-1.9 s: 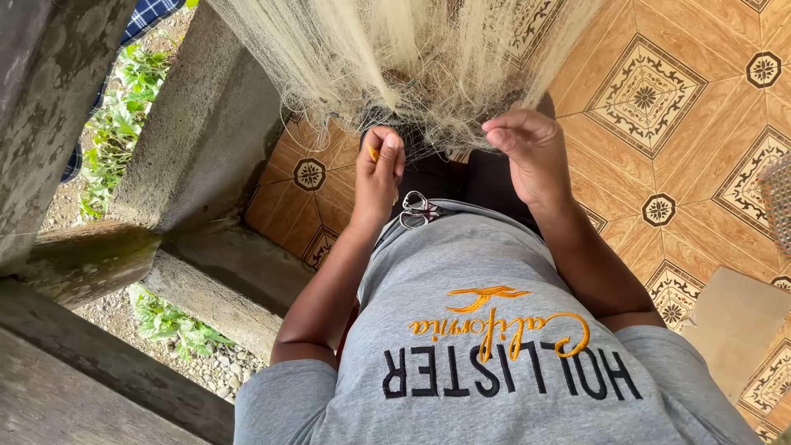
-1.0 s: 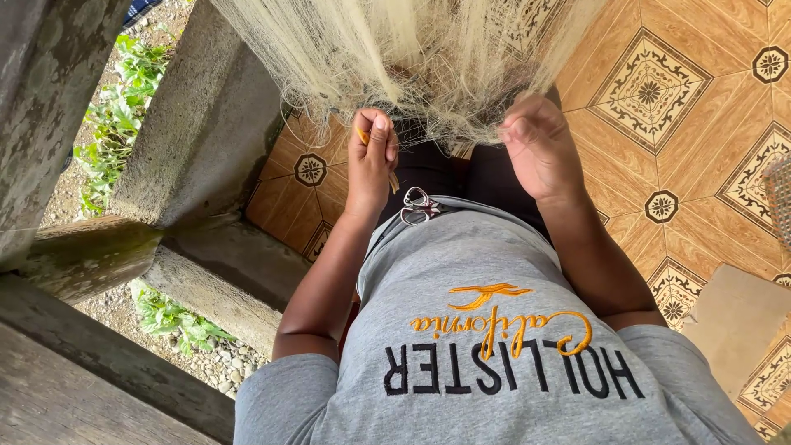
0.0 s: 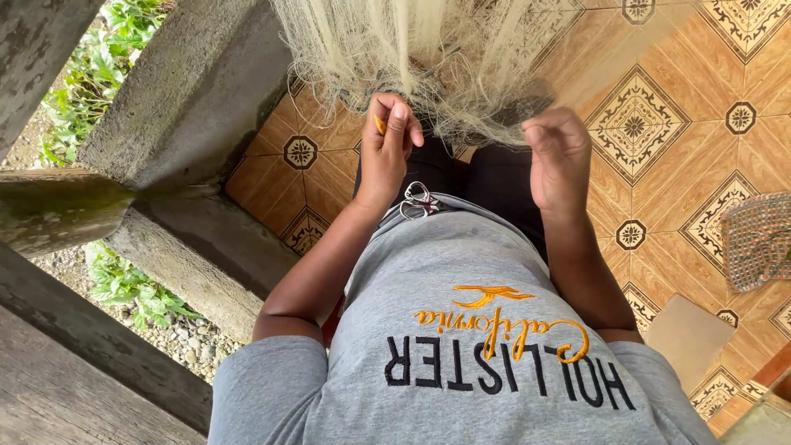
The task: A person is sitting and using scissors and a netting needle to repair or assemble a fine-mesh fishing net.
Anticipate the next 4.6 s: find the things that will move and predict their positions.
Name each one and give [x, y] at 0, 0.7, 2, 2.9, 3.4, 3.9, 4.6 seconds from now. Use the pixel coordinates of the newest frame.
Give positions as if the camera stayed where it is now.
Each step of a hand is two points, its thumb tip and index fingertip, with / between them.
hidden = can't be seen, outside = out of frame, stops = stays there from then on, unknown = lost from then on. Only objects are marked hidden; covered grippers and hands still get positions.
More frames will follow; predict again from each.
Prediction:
pale fine-mesh fishing net: [426, 64] [416, 74] [427, 68] [441, 64] [438, 55] [446, 55] [444, 60]
scissors with white and maroon handles: [423, 203] [423, 203] [423, 203] [423, 203] [429, 206] [395, 207] [481, 201]
yellow netting needle: [382, 127] [372, 129] [379, 126] [340, 139] [355, 191] [315, 193] [386, 180]
left hand: [398, 104]/[408, 112] [389, 107]/[395, 121] [396, 98]/[401, 109] [349, 113]/[370, 99] [414, 221]/[429, 200] [382, 215]/[399, 202] [466, 218]/[476, 188]
right hand: [527, 127]/[529, 127] [516, 111]/[519, 108] [514, 125]/[518, 124] [512, 134]/[517, 130] [512, 138]/[518, 131] [529, 151]/[531, 152] [542, 172]/[544, 168]

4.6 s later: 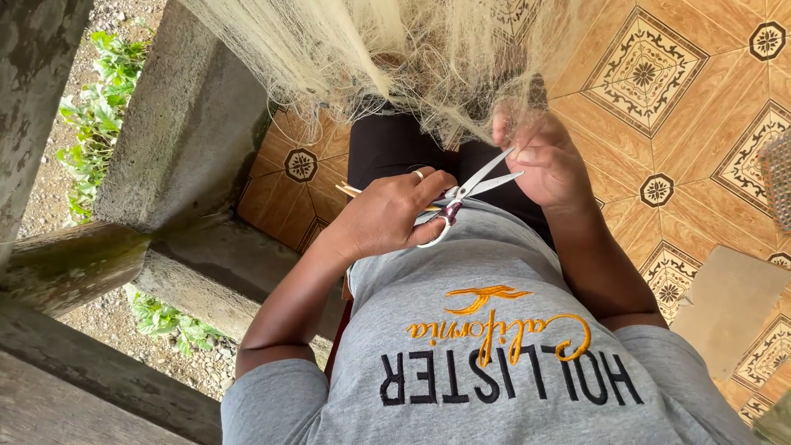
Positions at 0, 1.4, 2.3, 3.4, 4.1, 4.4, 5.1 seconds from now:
pale fine-mesh fishing net: [398, 59] [396, 64] [393, 53] [387, 54] [379, 52] [369, 52] [364, 19]
scissors with white and maroon handles: [460, 198] [467, 186] [409, 139] [360, 155] [357, 146] [364, 144] [367, 122]
yellow netting needle: [358, 194] [360, 188] [396, 161] [356, 173] [350, 165] [356, 164] [360, 141]
left hand: [445, 219]/[452, 186] [449, 205]/[458, 179] [428, 145]/[429, 115] [386, 150]/[380, 148] [378, 146]/[373, 149] [382, 146]/[377, 148] [388, 127]/[385, 129]
right hand: [520, 157]/[523, 152] [506, 173]/[508, 165] [550, 126]/[553, 110] [530, 120]/[538, 108] [511, 101]/[518, 101] [546, 87]/[544, 84] [562, 131]/[572, 127]

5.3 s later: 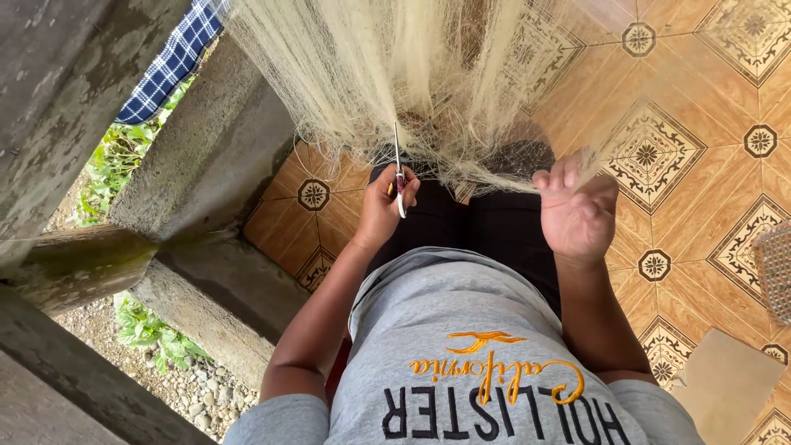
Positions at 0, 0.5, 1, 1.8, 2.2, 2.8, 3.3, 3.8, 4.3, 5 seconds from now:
pale fine-mesh fishing net: [414, 87] [422, 70] [426, 80] [428, 101] [429, 102] [435, 96] [438, 105] [438, 110] [438, 110] [445, 110]
scissors with white and maroon handles: [399, 173] [402, 175] [407, 180] [411, 187] [404, 178] [396, 217] [463, 228] [476, 233] stops
yellow netting needle: [391, 188] [392, 192] [398, 198] [401, 204] [393, 195] [370, 236] [367, 229] [373, 221] [374, 217] [375, 214]
left hand: [420, 181]/[416, 182] [422, 185]/[419, 187] [428, 191]/[424, 193] [432, 199]/[429, 200] [424, 194]/[413, 166] [407, 237]/[391, 190] [457, 244]/[453, 224] [467, 248]/[464, 226] [464, 249]/[467, 228] [455, 247]/[469, 226]
right hand: [582, 204]/[579, 206] [529, 154]/[511, 168] [549, 149]/[514, 127] [511, 162]/[509, 161] [504, 182]/[505, 177] [507, 182]/[506, 178] [498, 205]/[499, 207] [502, 217]/[506, 217] [505, 223]/[507, 221] [507, 225]/[505, 221]

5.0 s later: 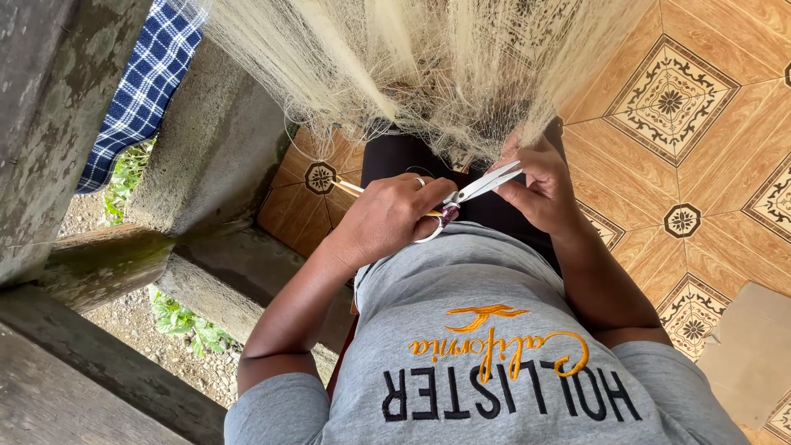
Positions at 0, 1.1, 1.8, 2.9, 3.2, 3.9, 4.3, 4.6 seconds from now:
pale fine-mesh fishing net: [418, 72] [416, 73] [417, 76] [419, 75] [419, 74] [409, 74] [406, 81] [406, 87]
scissors with white and maroon handles: [461, 197] [458, 197] [461, 197] [463, 196] [462, 197] [457, 135] [407, 172] [382, 173]
yellow netting needle: [353, 189] [351, 188] [351, 190] [352, 189] [354, 188] [392, 161] [391, 190] [372, 189]
left hand: [439, 216]/[451, 193] [438, 213]/[444, 195] [439, 215]/[443, 200] [440, 216]/[445, 197] [440, 215]/[448, 197] [465, 139]/[457, 119] [418, 172]/[416, 163] [394, 170]/[394, 168]
right hand: [493, 188]/[493, 184] [485, 182]/[488, 176] [488, 189]/[488, 182] [486, 184]/[489, 181] [496, 175]/[495, 166] [541, 141]/[538, 140] [517, 143]/[515, 142] [493, 154]/[491, 155]

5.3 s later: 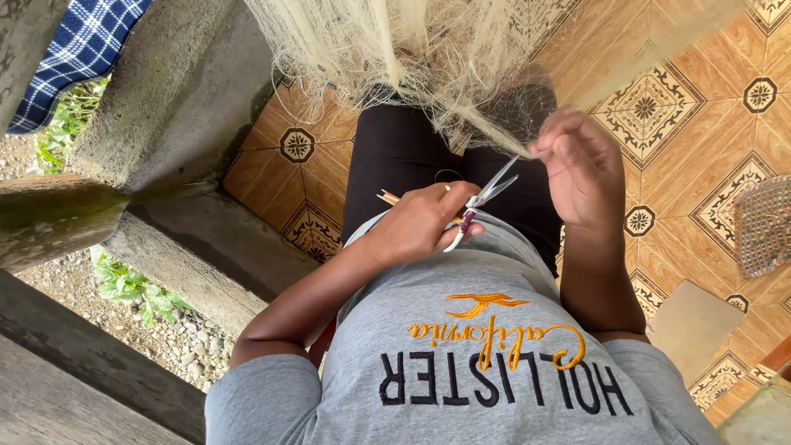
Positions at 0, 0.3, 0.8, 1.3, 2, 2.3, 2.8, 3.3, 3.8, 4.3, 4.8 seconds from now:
pale fine-mesh fishing net: [423, 62] [422, 60] [421, 60] [421, 59] [423, 58] [420, 62] [424, 73] [433, 32] [432, 28] [424, 46] [423, 66]
scissors with white and maroon handles: [477, 201] [490, 196] [492, 190] [495, 188] [496, 190] [484, 199] [398, 229] [432, 208] [422, 209] stops
yellow netting needle: [395, 200] [397, 192] [395, 183] [395, 181] [396, 180] [380, 187] [321, 205] [352, 212] [365, 178] [445, 116] [382, 138]
left hand: [480, 226]/[476, 193] [490, 216]/[487, 187] [491, 207]/[490, 181] [492, 204]/[490, 181] [488, 204]/[491, 182] [467, 223]/[471, 201] [397, 231]/[388, 229] [420, 222]/[416, 205] [453, 165]/[446, 153] [483, 119]/[474, 115] [409, 119]/[407, 123]
right hand: [559, 139]/[548, 144] [562, 145]/[552, 152] [553, 151]/[545, 157] [547, 155]/[540, 159] [541, 160]/[534, 162] [557, 149]/[545, 151] [556, 142]/[543, 138] [589, 121]/[576, 114] [568, 156]/[553, 155] [558, 148]/[557, 141] [561, 129]/[566, 132]

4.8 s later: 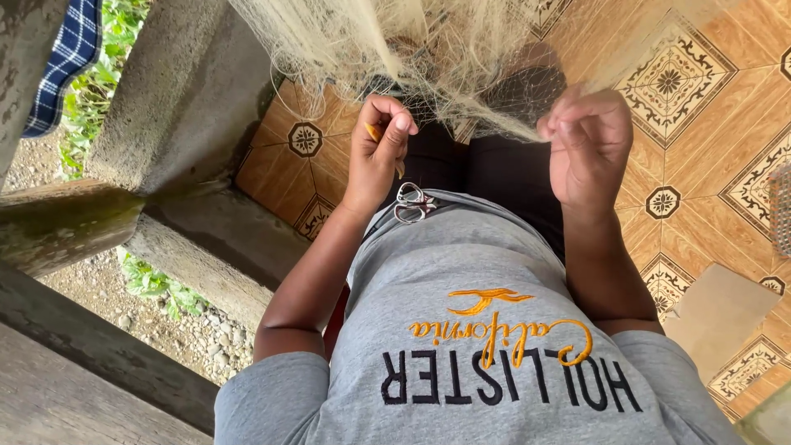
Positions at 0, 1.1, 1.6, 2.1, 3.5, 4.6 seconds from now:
pale fine-mesh fishing net: [414, 59] [424, 38] [424, 36] [423, 41] [425, 46] [417, 57]
scissors with white and maroon handles: [419, 204] [419, 204] [419, 204] [419, 204] [396, 203] [496, 202]
yellow netting needle: [376, 135] [383, 152] [384, 145] [375, 152] [293, 200] [394, 189]
left hand: [402, 115]/[401, 118] [407, 141]/[409, 144] [405, 130]/[408, 135] [413, 129]/[404, 115] [367, 214]/[387, 196] [484, 225]/[491, 195]
right hand: [561, 118]/[567, 120] [496, 131]/[506, 108] [526, 132]/[527, 129] [523, 160]/[526, 156] [579, 159]/[576, 155] [570, 182]/[560, 176]

